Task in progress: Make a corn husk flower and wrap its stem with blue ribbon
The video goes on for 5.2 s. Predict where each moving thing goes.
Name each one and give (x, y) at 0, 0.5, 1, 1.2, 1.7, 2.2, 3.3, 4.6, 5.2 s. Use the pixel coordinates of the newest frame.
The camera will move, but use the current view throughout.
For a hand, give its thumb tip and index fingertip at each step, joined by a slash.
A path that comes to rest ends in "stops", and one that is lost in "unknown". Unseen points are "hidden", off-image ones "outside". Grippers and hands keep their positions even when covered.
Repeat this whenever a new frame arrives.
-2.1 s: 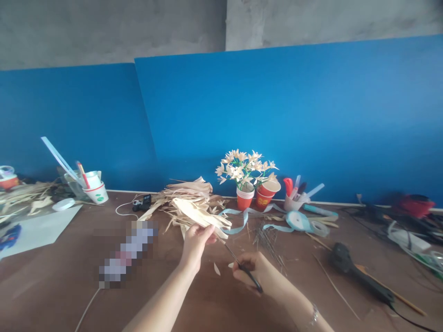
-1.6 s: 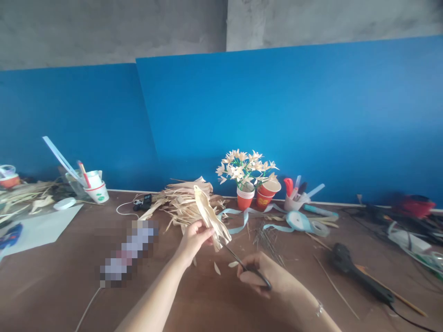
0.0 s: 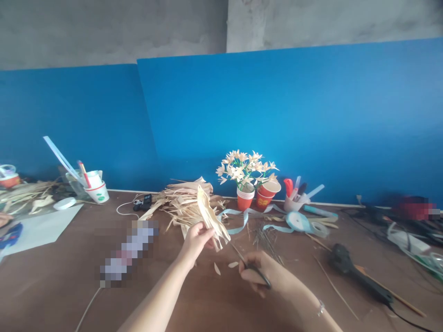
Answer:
black-handled scissors: (246, 265) (244, 256) (238, 273) (235, 269) (234, 255) (233, 262) (241, 250) (237, 258) (237, 258)
dried corn husk sheet: (210, 218) (221, 222) (194, 222) (203, 228) (204, 230) (199, 234) (206, 231) (214, 217) (215, 215)
left hand: (218, 229)/(216, 229) (227, 237)/(223, 234) (212, 224)/(213, 225) (225, 233)/(227, 230) (225, 232)/(228, 233) (218, 230)/(221, 232) (227, 233)/(228, 232) (224, 230)/(222, 227) (223, 229)/(222, 223)
right hand: (240, 274)/(242, 274) (232, 254)/(236, 249) (225, 267)/(229, 264) (222, 267)/(226, 265) (221, 260)/(228, 265) (222, 265)/(221, 263) (230, 247)/(233, 254) (225, 256)/(231, 265) (225, 258)/(232, 270)

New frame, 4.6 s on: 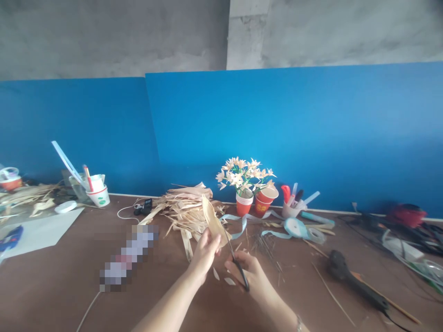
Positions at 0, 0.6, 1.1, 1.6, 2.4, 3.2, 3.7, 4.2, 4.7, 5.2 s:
black-handled scissors: (236, 262) (236, 262) (236, 265) (236, 266) (238, 271) (239, 282) (236, 278) stops
right hand: (225, 260)/(230, 269) (224, 261)/(231, 274) (223, 266)/(232, 276) (224, 270)/(231, 277) (226, 277)/(232, 282) (229, 288)/(231, 287) (228, 286)/(230, 285) (229, 288)/(231, 288) (231, 287)/(232, 289) (228, 284)/(234, 289)

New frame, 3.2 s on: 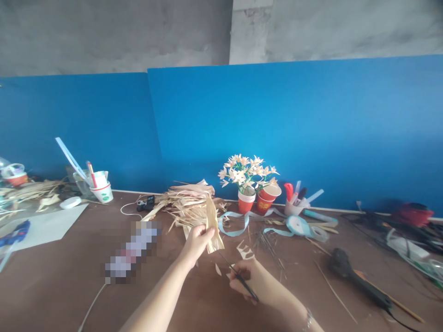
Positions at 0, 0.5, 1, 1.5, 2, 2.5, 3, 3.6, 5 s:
black-handled scissors: (241, 279) (238, 274) (238, 273) (239, 273) (239, 271) (241, 266) (240, 266) (239, 264) (264, 254)
dried corn husk sheet: (213, 222) (215, 224) (215, 224) (214, 223) (212, 221) (210, 221) (211, 226) (211, 227) (201, 218)
left hand: (217, 228)/(216, 235) (218, 230)/(218, 234) (218, 230)/(219, 234) (218, 230)/(218, 235) (216, 227)/(218, 234) (215, 224)/(218, 227) (216, 225)/(220, 227) (216, 225)/(218, 227) (210, 220)/(209, 231)
right hand: (231, 284)/(233, 283) (230, 282)/(232, 281) (231, 283)/(233, 284) (233, 283)/(234, 285) (230, 280)/(236, 285) (229, 273)/(235, 279) (228, 271)/(233, 278) (227, 268)/(233, 275) (259, 260)/(256, 264)

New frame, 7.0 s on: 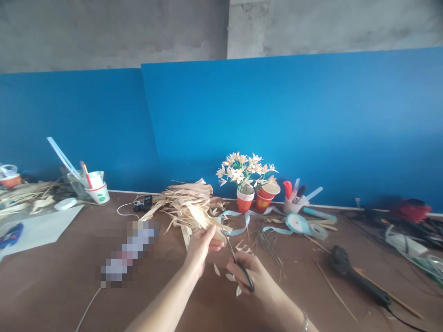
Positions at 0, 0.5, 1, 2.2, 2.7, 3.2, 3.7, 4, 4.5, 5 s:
black-handled scissors: (237, 261) (237, 263) (239, 267) (239, 274) (240, 273) (239, 273) (239, 273) (239, 273) (239, 267) (240, 269)
dried corn husk sheet: (206, 221) (207, 222) (211, 224) (214, 229) (212, 226) (211, 226) (212, 226) (210, 225) stops
left hand: (217, 225)/(216, 232) (217, 224)/(215, 233) (218, 226)/(215, 239) (220, 232)/(211, 244) (216, 227)/(211, 242) (217, 227)/(211, 242) (216, 227)/(211, 242) (216, 225)/(210, 239) (214, 221)/(213, 236) (217, 224)/(219, 239)
right hand: (224, 261)/(233, 271) (224, 266)/(233, 274) (227, 274)/(235, 281) (231, 282)/(236, 287) (231, 282)/(234, 284) (232, 282)/(234, 284) (232, 283)/(234, 284) (231, 279)/(234, 283) (229, 275)/(236, 281) (229, 275)/(235, 280)

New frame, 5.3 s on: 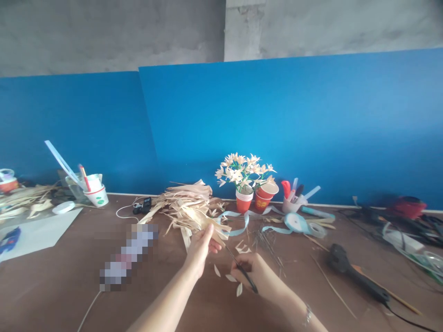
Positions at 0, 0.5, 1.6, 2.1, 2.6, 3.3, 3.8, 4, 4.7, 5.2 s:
black-handled scissors: (240, 267) (240, 266) (241, 273) (242, 275) (243, 275) (247, 256) (245, 252) (246, 254) (241, 261) (241, 261)
dried corn husk sheet: (204, 224) (205, 226) (209, 229) (213, 234) (216, 234) (208, 226) (210, 223) (210, 229) stops
small corn husk petal: hidden hidden hidden hidden hidden (227, 261) (227, 261) (227, 261) (232, 252) (234, 252)
left hand: (214, 223)/(216, 238) (217, 226)/(220, 238) (215, 231)/(215, 232) (217, 237)/(217, 240) (222, 241)/(222, 243) (205, 232)/(204, 222) (213, 242)/(217, 237) (223, 253)/(224, 256) (226, 253)/(229, 257) (231, 253)/(232, 255)
right hand: (229, 274)/(236, 279) (229, 270)/(233, 275) (235, 280)/(237, 284) (237, 284)/(239, 288) (238, 286)/(238, 290) (241, 260)/(240, 255) (241, 261)/(245, 249) (241, 259)/(248, 251) (248, 259)/(239, 250) (239, 250)/(236, 256)

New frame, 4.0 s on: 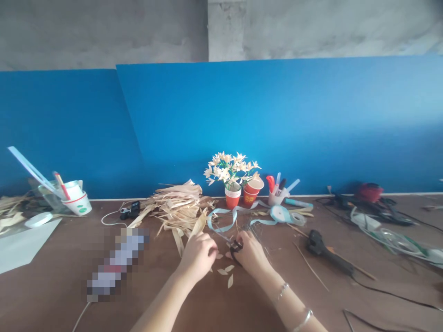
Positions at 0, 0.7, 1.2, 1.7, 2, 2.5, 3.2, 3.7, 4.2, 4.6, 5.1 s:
black-handled scissors: (234, 247) (229, 255) stops
small corn husk petal: (219, 256) (222, 247) (224, 247) (224, 245) (226, 245) (225, 244) hidden hidden hidden hidden hidden
small corn husk petal: (229, 268) hidden hidden hidden hidden hidden (228, 246) (226, 250) (226, 245) (225, 242) (217, 251)
left hand: (214, 249)/(215, 252) (217, 249)/(220, 252) (221, 248)/(223, 250) (220, 249)/(221, 255) (219, 246)/(220, 253) (221, 248)/(223, 253) (214, 249)/(212, 252) (223, 252)/(225, 257) (222, 247)/(223, 254) (221, 245)/(223, 250) (208, 239)/(209, 246)
right hand: (231, 253)/(237, 244) (237, 252)/(230, 245) (228, 245)/(226, 251) (231, 250)/(227, 255) (236, 246)/(234, 250) (229, 248)/(227, 254) (234, 265)/(229, 269) (232, 253)/(227, 254) (232, 249)/(232, 255) (231, 245)/(227, 246) (227, 248)/(225, 256)

